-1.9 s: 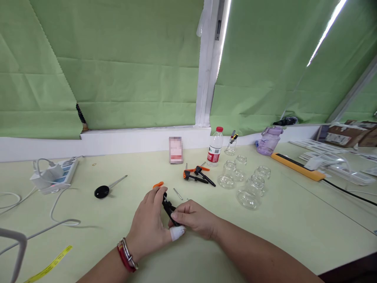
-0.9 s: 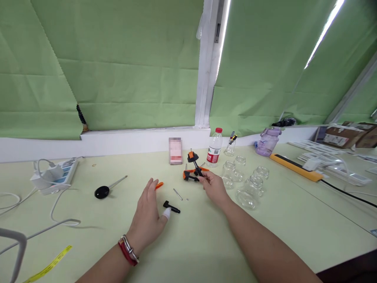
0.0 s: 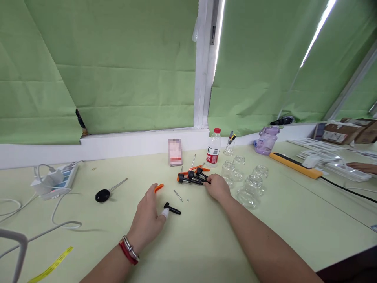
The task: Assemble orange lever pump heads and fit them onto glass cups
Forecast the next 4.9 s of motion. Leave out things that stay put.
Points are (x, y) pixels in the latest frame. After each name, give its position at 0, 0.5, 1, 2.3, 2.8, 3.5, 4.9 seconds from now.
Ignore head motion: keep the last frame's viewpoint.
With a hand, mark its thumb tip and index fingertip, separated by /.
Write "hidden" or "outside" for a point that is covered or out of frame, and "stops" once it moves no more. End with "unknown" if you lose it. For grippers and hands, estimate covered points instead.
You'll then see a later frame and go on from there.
round black pump body with tube: (103, 195) (103, 195) (112, 193) (144, 199) (146, 195) (167, 200) (165, 199)
orange lever: (158, 188) (158, 188) (158, 188) (156, 191) (158, 180) (189, 190) (188, 184)
left hand: (165, 207)/(157, 185) (139, 188)/(130, 178) (121, 194)/(116, 189) (147, 200)/(149, 201) (151, 192)/(151, 194) (166, 210)/(176, 204) (160, 205)/(168, 191)
right hand: (206, 182)/(207, 182) (202, 183)/(203, 182) (201, 185)/(200, 184) (198, 187)/(198, 188) (191, 191)/(190, 190) (182, 197)/(179, 202) (192, 183)/(195, 186)

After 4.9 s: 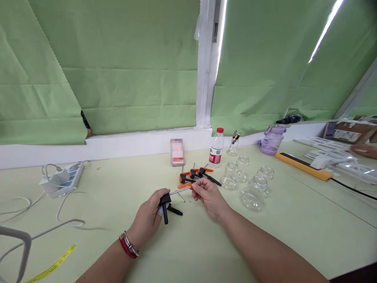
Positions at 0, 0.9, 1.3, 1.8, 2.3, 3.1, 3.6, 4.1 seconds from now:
round black pump body with tube: (165, 200) (167, 203) (170, 205) (166, 204) (167, 207) (168, 211) (168, 212) (161, 202)
orange lever: (187, 186) (183, 193) (182, 195) (182, 196) (178, 201) (175, 208) (174, 208) (169, 195)
left hand: (161, 206)/(169, 192) (170, 208)/(173, 189) (169, 199)/(178, 203) (174, 211)/(173, 195) (176, 216)/(175, 198) (179, 224)/(179, 203) (165, 198)/(178, 200) (158, 190)/(168, 192)
right hand: (193, 184)/(196, 187) (187, 194)/(188, 191) (187, 197)/(188, 194) (187, 204)/(186, 192) (185, 209)/(180, 200) (183, 215)/(180, 207) (181, 214)/(182, 208) (187, 195)/(187, 189)

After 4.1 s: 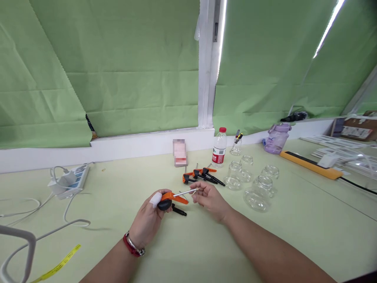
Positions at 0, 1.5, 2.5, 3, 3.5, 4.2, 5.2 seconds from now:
round black pump body with tube: (165, 203) (159, 199) (178, 216) (184, 225) stops
orange lever: (172, 196) (165, 191) (182, 207) (189, 217) (184, 215) (181, 215) (179, 217)
thin metal rod: hidden (183, 198) (182, 205) (184, 209) (181, 210) hidden hidden
left hand: (161, 191)/(171, 193) (154, 189)/(163, 191) (177, 201)/(187, 201) (183, 208)/(193, 213) (181, 207)/(189, 213) (180, 206)/(187, 214) (180, 207)/(188, 218)
right hand: (191, 196)/(190, 189) (194, 203)/(187, 206) (192, 206)/(190, 207) (191, 203)/(188, 203) (187, 207)/(182, 209) (184, 210)/(176, 212) (184, 214)/(178, 219)

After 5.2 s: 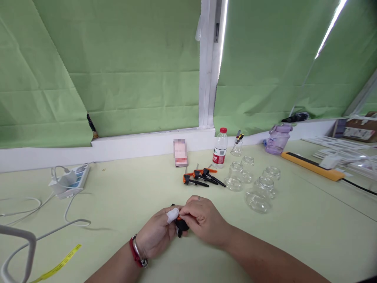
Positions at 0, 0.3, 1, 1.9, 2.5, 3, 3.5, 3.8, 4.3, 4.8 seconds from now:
round black pump body with tube: (182, 225) (180, 220) (179, 225) (165, 203) (159, 200) (160, 200) (158, 198) (158, 197) (159, 198) (163, 200)
orange lever: (180, 218) (175, 215) hidden (167, 193) (161, 189) (162, 191) (161, 189) (161, 187) (162, 188) (166, 190)
black plastic spout: (174, 207) (174, 207) (174, 207) (174, 207) (179, 215) (178, 218) (178, 211) stops
left hand: (181, 207)/(189, 219) (178, 203)/(185, 211) (194, 234)/(197, 233) (175, 200)/(173, 203) (168, 193)/(166, 197) (169, 195)/(166, 198) (167, 194)/(165, 196) (165, 193)/(165, 195) (166, 195)/(166, 195) (173, 203)/(169, 197)
right hand: (185, 215)/(179, 219) (181, 227)/(174, 218) (185, 229)/(171, 225) (193, 202)/(184, 193) (184, 216)/(181, 218) (182, 221)/(177, 216) (185, 213)/(177, 213) (186, 208)/(179, 211) stops

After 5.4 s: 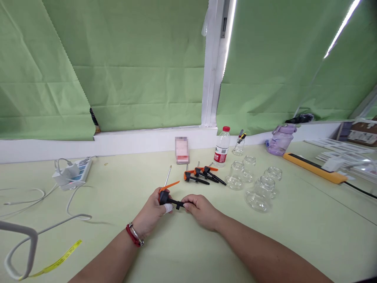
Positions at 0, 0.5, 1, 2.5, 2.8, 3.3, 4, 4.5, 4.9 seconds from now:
round black pump body with tube: (164, 197) (165, 198) (165, 198) (174, 189) (173, 190) (174, 191) (173, 195) (171, 200) (175, 210)
orange lever: (168, 186) (169, 186) (171, 187) hidden (170, 184) hidden hidden (173, 191) (161, 228)
black plastic spout: (181, 204) (181, 205) (181, 206) (183, 219) (184, 220) (183, 220) (182, 223) (179, 222) hidden
left hand: (173, 206)/(171, 194) (175, 205)/(172, 194) (175, 207)/(173, 194) (190, 231)/(174, 179) (192, 233)/(176, 181) (190, 232)/(177, 183) (185, 230)/(178, 187) (185, 230)/(174, 186) (173, 211)/(176, 192)
right hand: (184, 205)/(181, 208) (184, 206)/(181, 209) (184, 209)/(176, 206) (181, 209)/(172, 211) (181, 209)/(173, 213) (181, 208)/(170, 211) (181, 215)/(168, 213) (182, 206)/(177, 216) (197, 192)/(195, 193)

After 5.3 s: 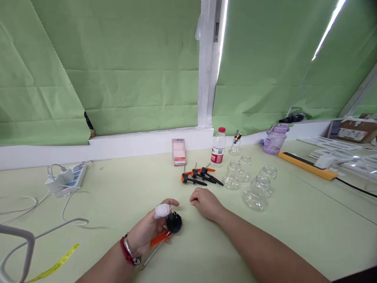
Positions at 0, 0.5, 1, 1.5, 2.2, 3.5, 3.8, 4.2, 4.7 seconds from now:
round black pump body with tube: (174, 222) (173, 223) (172, 223) (172, 223) (176, 229) stops
tiny metal fastener: (191, 203) (189, 203) (187, 204) (185, 204) (178, 215) hidden hidden hidden hidden
left hand: (171, 206)/(179, 204) (174, 208)/(179, 206) (172, 206)/(177, 207) (173, 206)/(177, 206) (177, 216)/(178, 219) (178, 221)/(177, 220) stops
right hand: (193, 202)/(190, 205) (194, 202)/(194, 203) (195, 204)/(196, 205) (185, 204)/(183, 204) (180, 217)/(176, 215) (177, 225)/(175, 222) stops

